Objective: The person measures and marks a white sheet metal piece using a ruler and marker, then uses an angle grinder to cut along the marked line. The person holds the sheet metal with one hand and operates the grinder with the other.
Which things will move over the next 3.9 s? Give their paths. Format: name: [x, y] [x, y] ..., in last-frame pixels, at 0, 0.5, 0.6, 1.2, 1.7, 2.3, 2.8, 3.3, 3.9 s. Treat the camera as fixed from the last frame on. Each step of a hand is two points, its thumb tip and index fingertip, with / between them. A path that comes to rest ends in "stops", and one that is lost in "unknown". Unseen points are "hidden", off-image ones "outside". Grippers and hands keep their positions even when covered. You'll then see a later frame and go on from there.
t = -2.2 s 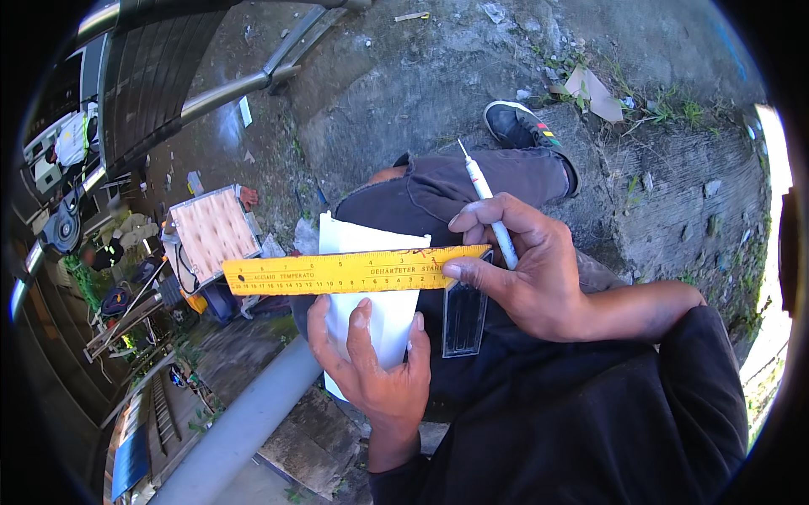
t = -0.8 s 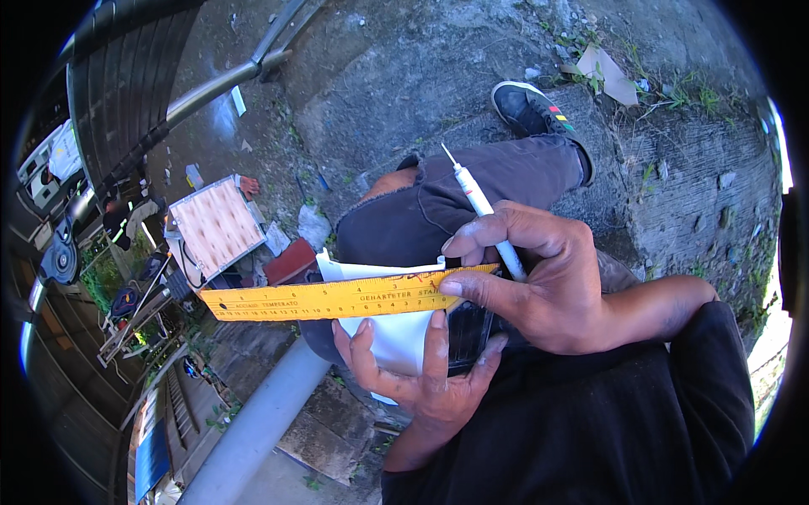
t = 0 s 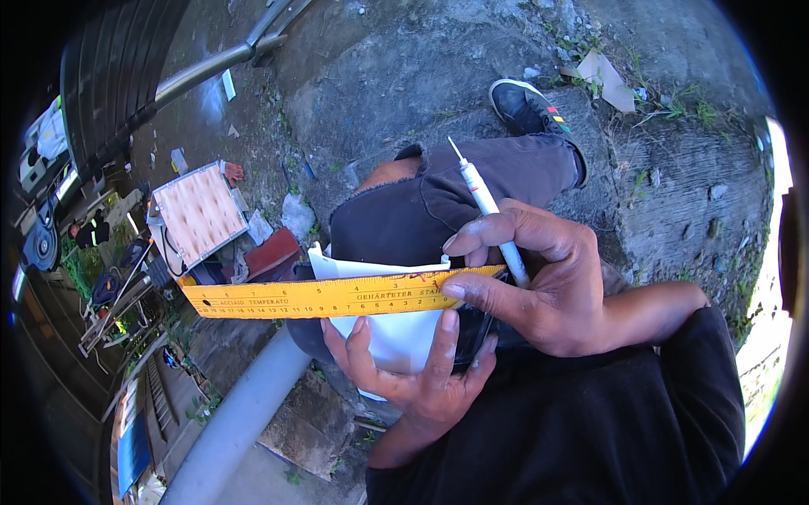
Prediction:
yellow try square ruler with black handle: [354, 297] [353, 299] [354, 298] [354, 297] [355, 296] [369, 285] stops
white marker pen: [490, 212] [483, 217] [482, 215] [480, 214] [481, 213] [647, 228] [581, 283] [570, 274] [553, 274]
white sheet metal piece: [392, 336] [389, 333] [389, 332] [389, 332] [390, 331] [404, 324] stops
left hand: [490, 339]/[444, 308] [500, 346]/[428, 301] [500, 345]/[426, 300] [495, 342]/[425, 298] [498, 341]/[427, 298] [498, 334]/[441, 290] stops
right hand: [451, 293]/[452, 249] [447, 297]/[453, 253] [448, 296]/[454, 252] [448, 294]/[454, 256] [450, 295]/[452, 256] [683, 325]/[589, 237] [532, 294]/[525, 280] [518, 289]/[509, 271] [506, 284]/[492, 270]

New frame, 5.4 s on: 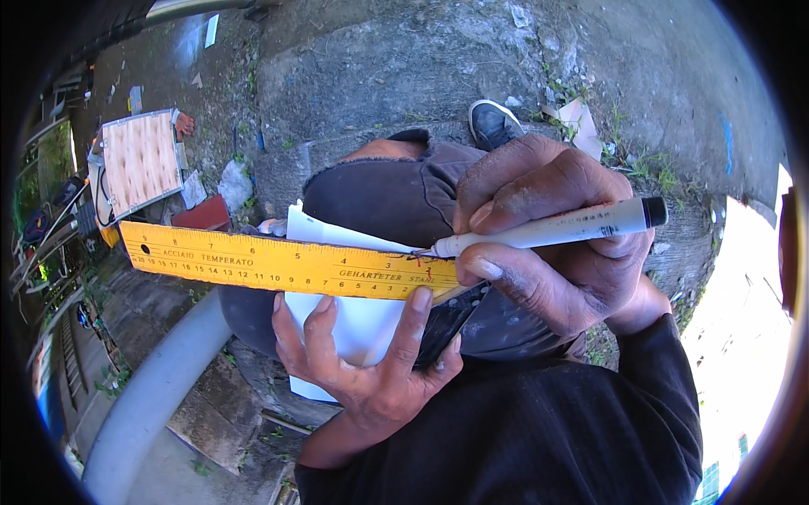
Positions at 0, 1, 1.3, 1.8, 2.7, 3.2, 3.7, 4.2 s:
yellow try square ruler with black handle: [327, 269] [326, 276] [326, 267] [323, 268] [321, 269] [322, 271] [336, 288] [316, 308]
white marker pen: [550, 231] [553, 268] [546, 266] [555, 271] [562, 270] [669, 269] [511, 316] [514, 355]
white sheet metal piece: [360, 318] [361, 325] [360, 317] [357, 319] [355, 318] [350, 319] [346, 326] [349, 349]
left hand: [460, 342]/[409, 290] [460, 350]/[412, 298] [460, 343]/[409, 289] [463, 347]/[405, 290] [461, 347]/[404, 288] [452, 341]/[403, 290] [456, 355]/[380, 320] [302, 389]/[256, 327]
right hand: [468, 269]/[491, 230] [462, 283]/[492, 260] [450, 285]/[485, 248] [458, 284]/[492, 253] [469, 273]/[500, 250] [565, 271]/[589, 266] [479, 336]/[482, 301] [453, 375]/[456, 351]

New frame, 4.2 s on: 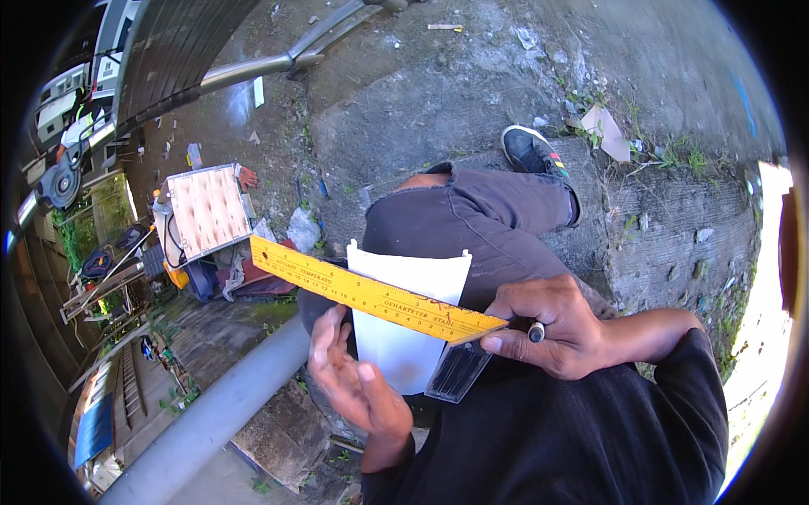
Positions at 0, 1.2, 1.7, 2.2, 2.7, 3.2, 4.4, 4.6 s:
yellow try square ruler with black handle: [377, 299] [524, 231] [370, 4] [448, 282] [373, 401] [428, 363] [417, 368] [420, 357]
white marker pen: [537, 331] [690, 150] [579, 44] [437, 123] [387, 300] [492, 333] [457, 353] [457, 352]
white sheet metal piece: [404, 336] [360, 340] [377, 332] [382, 340] [382, 340] [382, 340] [381, 379] [381, 382]
left hand: [365, 367]/[330, 322] [373, 297]/[378, 270] [400, 283]/[394, 250] [263, 279]/[244, 255] [334, 353]/[304, 337] [376, 325]/[365, 280] [374, 365]/[331, 328] [377, 362]/[340, 320]
right hand: [485, 349]/[489, 332] [668, 200]/[643, 190] [504, 59]/[484, 44] [369, 171]/[365, 151] [373, 296]/[322, 286] [481, 340]/[468, 317] [460, 360]/[417, 349] [458, 357]/[419, 346]

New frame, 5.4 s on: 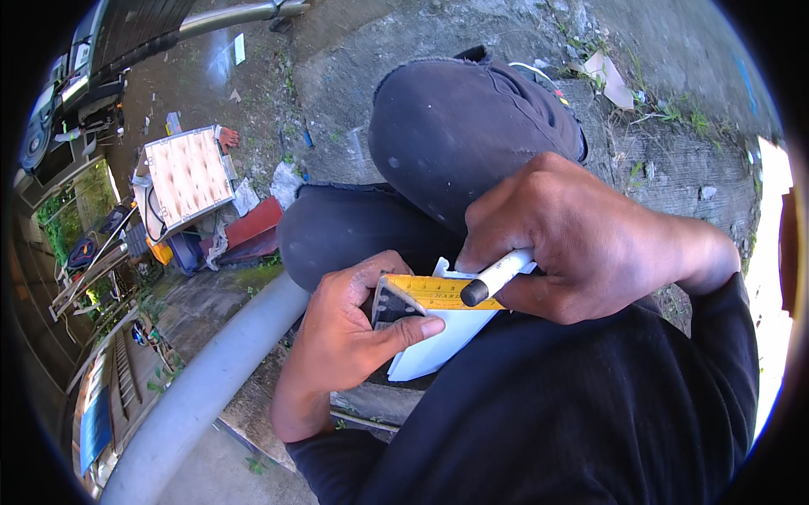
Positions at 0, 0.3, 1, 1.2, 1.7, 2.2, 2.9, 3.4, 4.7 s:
yellow try square ruler with black handle: [449, 294] [453, 290] [477, 280] [478, 279] [474, 284] [474, 282] [499, 279] [498, 274] [490, 275]
white marker pen: [498, 274] [493, 262] [512, 236] [512, 236] [509, 244] [509, 242] [544, 192] [568, 266] [560, 249]
white sheet metal piece: [442, 335] [449, 329] stops
left hand: [440, 318]/[422, 293] [442, 310]/[429, 264] [442, 297]/[431, 264] [442, 297]/[433, 264] [443, 300]/[432, 274] [444, 297]/[434, 269] [451, 293]/[447, 261] [453, 289]/[448, 244] [454, 289]/[447, 244]
right hand: [506, 289]/[473, 267] [506, 285]/[476, 266] [494, 267]/[483, 249] [495, 269]/[482, 250] [502, 271]/[478, 252] [501, 269]/[480, 251] [511, 241]/[473, 221] [548, 324]/[503, 279] [505, 256]/[484, 255]

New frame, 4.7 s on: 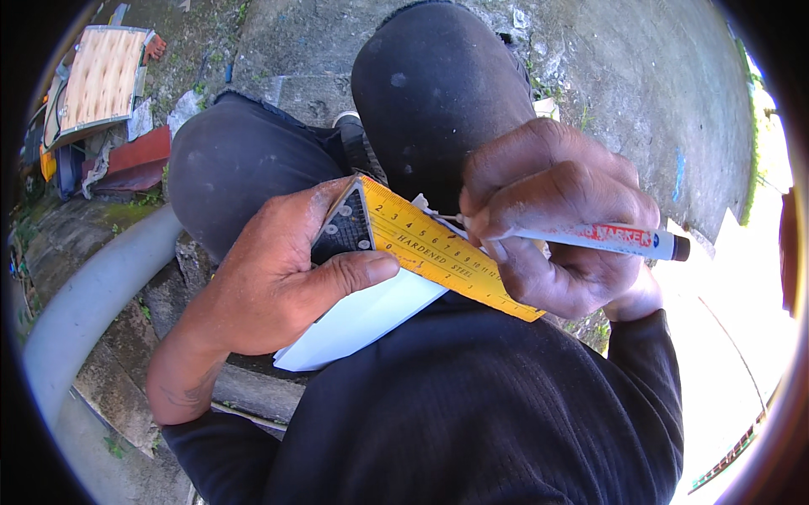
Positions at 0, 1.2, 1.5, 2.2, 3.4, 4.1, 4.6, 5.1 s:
yellow try square ruler with black handle: [440, 255] [441, 254] [441, 254] [440, 254] [445, 264] [433, 213] [449, 275] [464, 199]
white marker pen: [575, 235] [579, 245] [579, 240] [578, 244] [708, 223] [595, 171] [600, 168] [556, 194]
white sheet metal piece: [370, 309] [370, 310] [372, 310] [371, 308] [377, 300] [359, 240] [359, 240] [360, 249]
left hand: [398, 262]/[389, 209] [398, 262]/[387, 210] [395, 259]/[387, 203] [394, 260]/[387, 206] [388, 259]/[376, 219] [328, 192]/[316, 131] [372, 281]/[327, 259] [374, 196]/[349, 173]
right hand: [499, 230]/[480, 222] [501, 241]/[486, 227] [501, 240]/[483, 223] [503, 242]/[485, 222] [637, 221]/[617, 176] [564, 157]/[538, 121] [576, 150]/[550, 135] [516, 218]/[538, 169]

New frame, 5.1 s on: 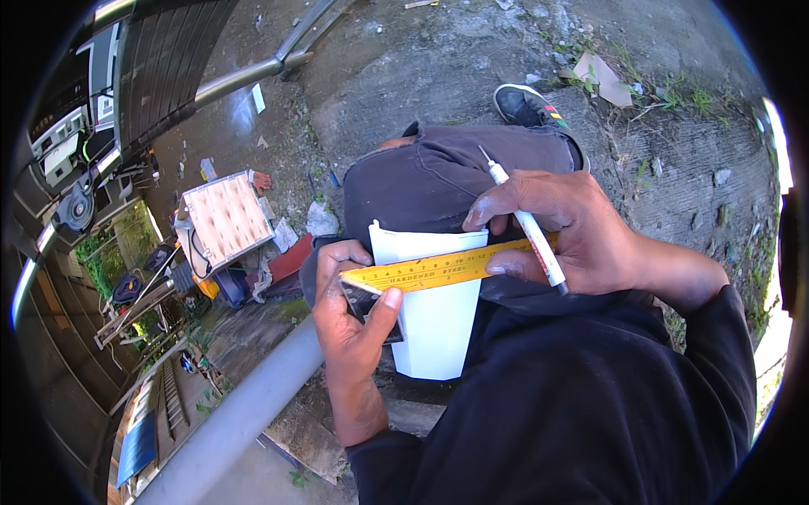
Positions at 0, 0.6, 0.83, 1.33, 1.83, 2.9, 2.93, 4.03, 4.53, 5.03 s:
yellow try square ruler with black handle: [449, 268] [442, 282] [442, 291] [441, 296] [440, 294] [419, 301] [414, 291] [434, 226] [428, 230] [432, 241]
white marker pen: [527, 223] [524, 244] [525, 253] [524, 253] [520, 253] [483, 274] [476, 265] [501, 221] stops
white sheet metal piece: [432, 307] [444, 317] [446, 325] [444, 331] [442, 330] [394, 329] [385, 320] [374, 308] [360, 308] [354, 309]
left hand: [396, 287]/[382, 277] [409, 292]/[380, 260] [411, 293]/[392, 278] [413, 300]/[402, 291] [411, 297]/[395, 279] [402, 289]/[380, 210] [395, 279]/[380, 200] [474, 295]/[436, 246] [473, 288]/[437, 243] [472, 289]/[433, 244]
right hand: [500, 261]/[485, 222] [494, 267]/[491, 242] [496, 276]/[491, 253] [494, 280]/[496, 254] [485, 278]/[489, 258] [451, 296]/[448, 270] [444, 289]/[442, 262] [460, 235]/[454, 214] [463, 226]/[449, 212] [471, 230]/[452, 217]

